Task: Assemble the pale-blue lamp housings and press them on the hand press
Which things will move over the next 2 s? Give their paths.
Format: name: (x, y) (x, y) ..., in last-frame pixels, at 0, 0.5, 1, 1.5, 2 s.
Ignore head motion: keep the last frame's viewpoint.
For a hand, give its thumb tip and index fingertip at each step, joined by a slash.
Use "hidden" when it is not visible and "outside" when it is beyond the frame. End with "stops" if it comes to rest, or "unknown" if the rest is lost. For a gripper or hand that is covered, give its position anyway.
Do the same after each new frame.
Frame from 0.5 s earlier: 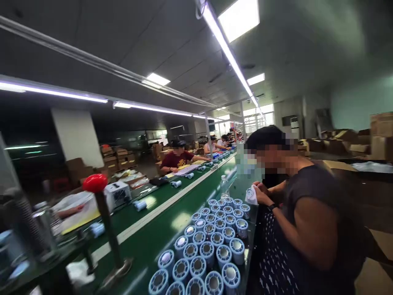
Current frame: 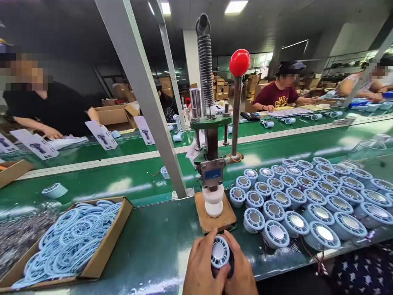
pale-blue lamp housing: (220, 253) (223, 253) (226, 261) (218, 260) (220, 254)
pale-blue slotted ring cover: (219, 250) (187, 253) (191, 260) (218, 255) (220, 251)
left hand: (215, 268)/(216, 231) (194, 255)/(180, 233) (189, 281)/(186, 231) (212, 270)/(210, 233) (216, 267)/(213, 230)
right hand: (226, 262)/(225, 236) (220, 263)/(224, 239) (227, 270)/(228, 244) (224, 264)/(224, 238) (221, 259)/(225, 236)

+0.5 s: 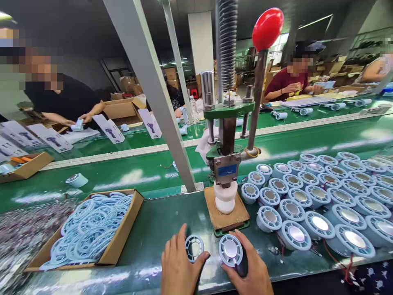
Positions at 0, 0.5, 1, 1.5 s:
pale-blue lamp housing: (231, 250) (234, 258) (227, 257) (229, 252)
pale-blue slotted ring cover: (194, 248) (198, 255) (227, 253) (229, 248)
left hand: (201, 250)/(186, 228) (196, 275)/(193, 226) (220, 266)/(218, 230) (225, 264)/(221, 227)
right hand: (228, 260)/(232, 236) (236, 267)/(236, 241) (232, 261)/(233, 235) (229, 256)/(234, 234)

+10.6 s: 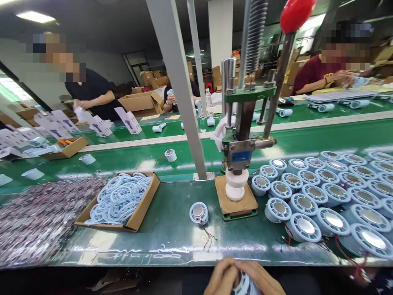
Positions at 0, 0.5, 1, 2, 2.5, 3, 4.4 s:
pale-blue lamp housing: hidden (224, 257) (225, 247) (237, 237) (237, 240) (236, 236) hidden
pale-blue slotted ring cover: hidden (219, 254) (197, 235) (170, 210) (170, 210) (170, 210) (171, 215)

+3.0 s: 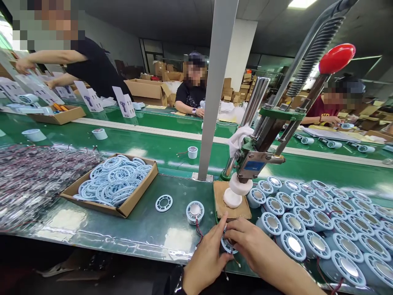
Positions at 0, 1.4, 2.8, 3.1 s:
pale-blue lamp housing: (229, 240) hidden (232, 246) (224, 205)
pale-blue slotted ring cover: (164, 203) (167, 207) (231, 244) (223, 202)
left hand: (227, 257)/(227, 213) (178, 216)/(174, 198) (233, 258)/(229, 228) (234, 216)/(224, 194)

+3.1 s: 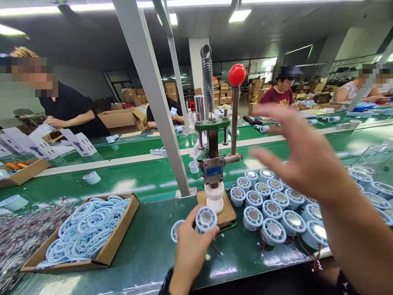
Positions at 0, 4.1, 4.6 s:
left hand: (215, 231)/(205, 210) (181, 236)/(176, 220) unknown
right hand: (250, 151)/(248, 114) (234, 159)/(238, 155) unknown

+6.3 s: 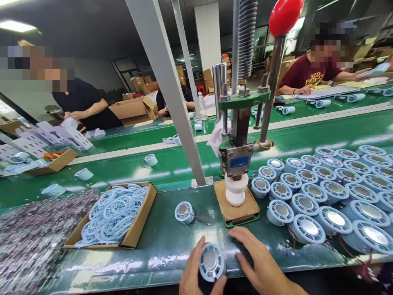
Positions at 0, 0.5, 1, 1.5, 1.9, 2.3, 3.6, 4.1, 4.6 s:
pale-blue lamp housing: (211, 262) (228, 241) (230, 243) (235, 240) (234, 239) (237, 240) (197, 221) (236, 248) (255, 248)
left hand: (212, 270)/(202, 239) (219, 253)/(218, 226) (223, 252)/(235, 231) (224, 239)/(231, 235) (226, 243)/(232, 235) (227, 241)/(233, 239) (109, 217)/(119, 208) (124, 206)/(125, 204) (121, 193)/(116, 195)
right hand: (242, 255)/(228, 237) (233, 262)/(232, 230) (240, 256)/(242, 262) (239, 252)/(239, 258) (237, 253)/(238, 257) (250, 250)/(246, 264) (198, 229)/(188, 214) (238, 255)/(230, 234) (256, 258)/(249, 232)

